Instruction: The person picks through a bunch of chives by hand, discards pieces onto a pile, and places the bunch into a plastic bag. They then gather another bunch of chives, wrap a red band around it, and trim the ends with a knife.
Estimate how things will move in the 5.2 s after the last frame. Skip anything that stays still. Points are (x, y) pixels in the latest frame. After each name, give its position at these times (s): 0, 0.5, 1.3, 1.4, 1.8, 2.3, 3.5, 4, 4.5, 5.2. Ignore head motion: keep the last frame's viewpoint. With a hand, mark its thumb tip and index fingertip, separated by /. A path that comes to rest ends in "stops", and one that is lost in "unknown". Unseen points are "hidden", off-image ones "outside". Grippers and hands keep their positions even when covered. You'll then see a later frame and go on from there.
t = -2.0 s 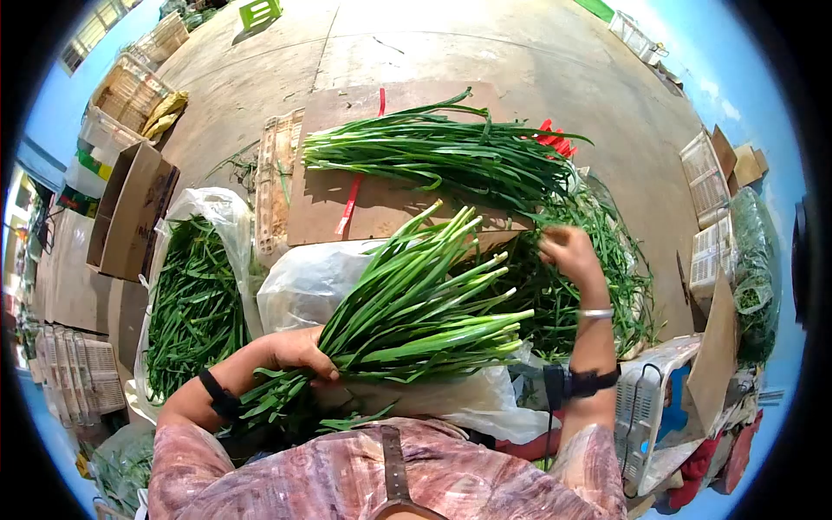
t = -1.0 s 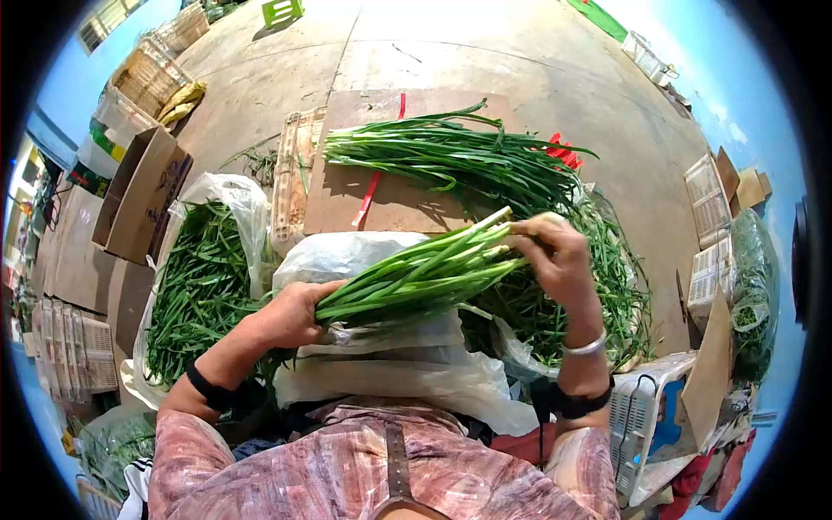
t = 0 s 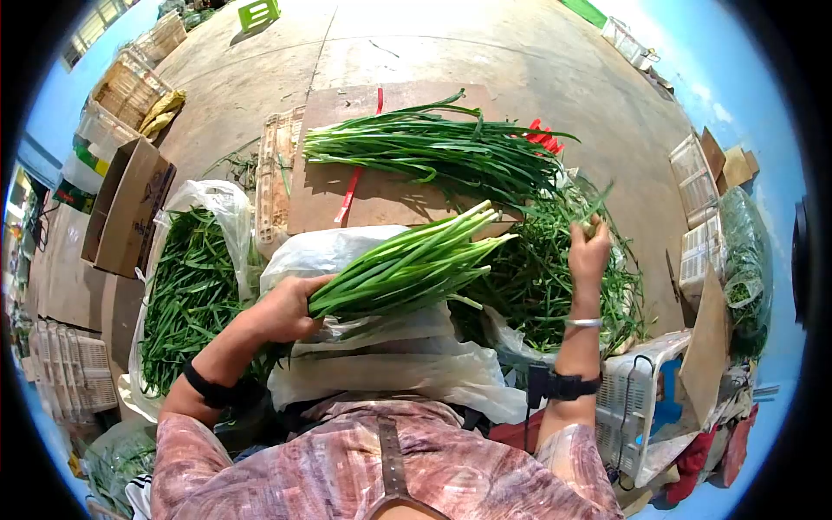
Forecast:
bunch of green chives: (383, 273) (388, 265) (373, 289) (368, 289) (377, 289) (371, 285) (363, 283) (365, 284) (361, 295) (358, 296)
left hand: (325, 315)/(348, 281) (312, 287)/(341, 244) (320, 294)/(349, 265) (317, 297)/(344, 264) (323, 293)/(354, 266) (314, 286)/(334, 249) (310, 278)/(331, 250) (319, 286)/(342, 268) (319, 290)/(340, 272) (321, 298)/(342, 280)
right hand: (575, 217)/(588, 215) (507, 300)/(504, 284) (475, 286)/(484, 278) (472, 285)/(478, 278) (519, 271)/(524, 271) (471, 258)/(473, 250) (556, 283)/(549, 285) (469, 247)/(468, 229) (463, 242)/(463, 247) (445, 217)/(440, 214)

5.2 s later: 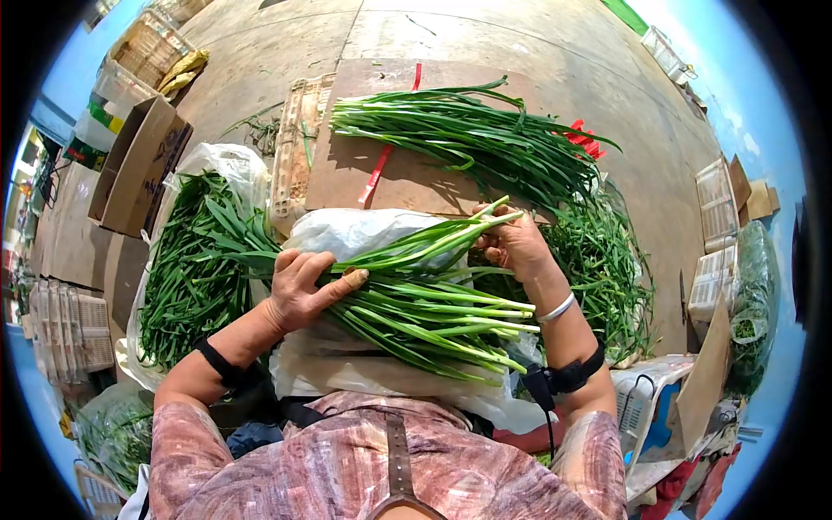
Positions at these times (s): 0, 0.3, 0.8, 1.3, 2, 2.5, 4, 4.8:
bunch of green chives: (380, 289) (382, 288) (389, 292) (362, 291) (361, 292) (333, 274) (477, 150) (475, 161)
left hand: (338, 287)/(364, 270) (336, 285)/(362, 269) (341, 286)/(367, 271) (326, 280)/(344, 251) (321, 278)/(340, 253) (321, 257)/(355, 212) (461, 227)/(497, 226) (474, 222)/(506, 220)
right hand: (480, 212)/(476, 208) (535, 231)/(518, 211) (502, 286)/(495, 264) (532, 266)/(532, 265) (501, 268)/(502, 268) (516, 282)/(550, 211) (497, 105)/(476, 121) (517, 203)/(520, 189)

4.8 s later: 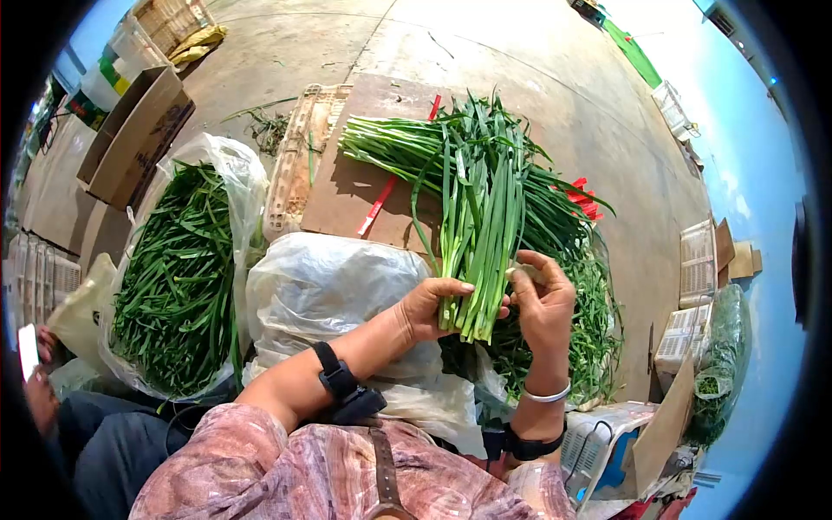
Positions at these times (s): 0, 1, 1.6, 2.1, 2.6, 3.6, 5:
left hand: (472, 280)/(502, 278) (464, 278)/(493, 283) (477, 285)/(487, 295) (479, 304)/(486, 289) (465, 273)/(479, 270) (465, 275)/(498, 284) (454, 268)/(485, 274)
right hand: (516, 268)/(521, 253) (487, 247)/(491, 241) (486, 311)/(485, 311) (450, 274)/(463, 265) (440, 284)/(441, 268) (605, 300)/(620, 290) (497, 266)/(502, 263)

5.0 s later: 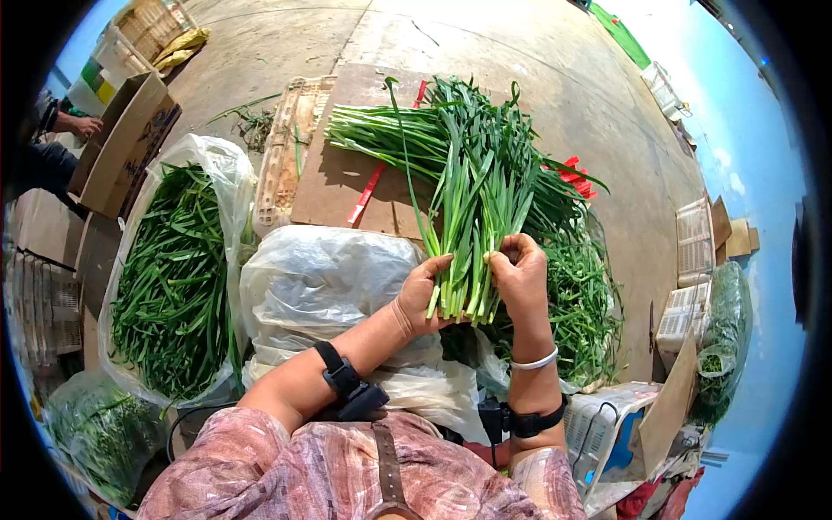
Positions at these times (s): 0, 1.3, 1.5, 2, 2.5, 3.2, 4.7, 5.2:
left hand: (448, 252)/(480, 256) (457, 264)/(477, 265) (467, 270)/(482, 273) (454, 260)/(488, 269) (445, 251)/(481, 256) (449, 264)/(475, 268) (455, 250)/(483, 260) (452, 247)/(480, 262)
right hand: (492, 248)/(497, 244) (484, 252)/(476, 239) (501, 232)/(504, 232) (516, 234)/(515, 236) (512, 234)/(518, 223) (483, 228)/(484, 226) (485, 281)/(484, 275) (469, 286)/(478, 277)

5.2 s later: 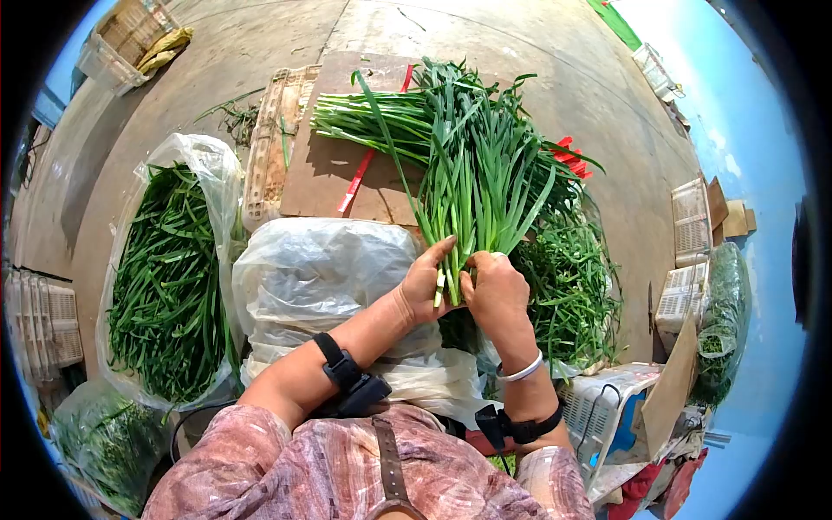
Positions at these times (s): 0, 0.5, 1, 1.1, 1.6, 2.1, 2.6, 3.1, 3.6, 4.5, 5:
bunch of green chives: (476, 185) (478, 183) (478, 183) (476, 184) (480, 186) (479, 182) (477, 185) (474, 181) (484, 150) (469, 155) (451, 159)
left hand: (446, 233)/(475, 247) (459, 246)/(472, 258) (462, 246)/(479, 254) (459, 245)/(477, 254) (446, 237)/(475, 254) (439, 223)/(481, 250) (448, 229)/(487, 242) (464, 257)/(478, 254) (472, 238)/(485, 230) (458, 227)/(475, 229) (445, 221)/(468, 224)
right hand: (465, 272)/(474, 262) (462, 267)/(467, 245) (467, 260)/(477, 250) (465, 260)/(476, 250) (463, 270)/(469, 258) (457, 299)/(461, 289) (469, 313)/(471, 307) (549, 273)/(553, 269) (508, 193)/(503, 185) (509, 212)/(506, 194) (487, 214)/(473, 215)

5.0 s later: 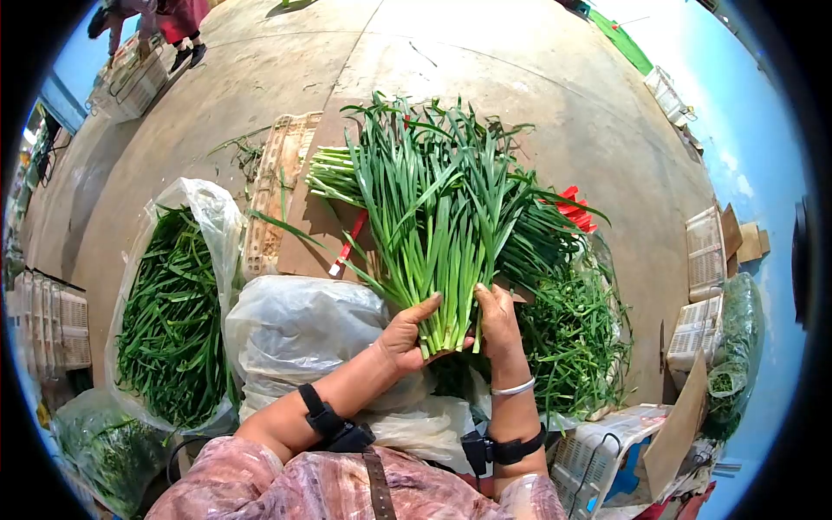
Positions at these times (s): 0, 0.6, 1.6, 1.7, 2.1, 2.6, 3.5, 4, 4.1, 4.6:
bunch of green chives: (442, 224) (440, 224) (439, 227) (439, 227) (441, 226) (447, 227) (512, 385) (418, 413) (433, 398) (393, 399)
left hand: (432, 291)/(457, 292) (447, 303)/(467, 302) (442, 296)/(467, 298) (444, 295)/(467, 297) (450, 307)/(465, 307) (454, 314)/(466, 315) (420, 464)/(443, 445) (359, 466)/(365, 463) (361, 466)/(369, 464) (286, 452)/(303, 439)
right hand: (478, 281)/(464, 280) (501, 275)/(511, 254) (488, 273)/(488, 271) (491, 273)/(492, 271) (471, 277)/(473, 259) (505, 290)/(492, 292) (609, 358)/(602, 349) (485, 433)/(509, 388) (361, 505)/(328, 451) (329, 429)/(287, 390)

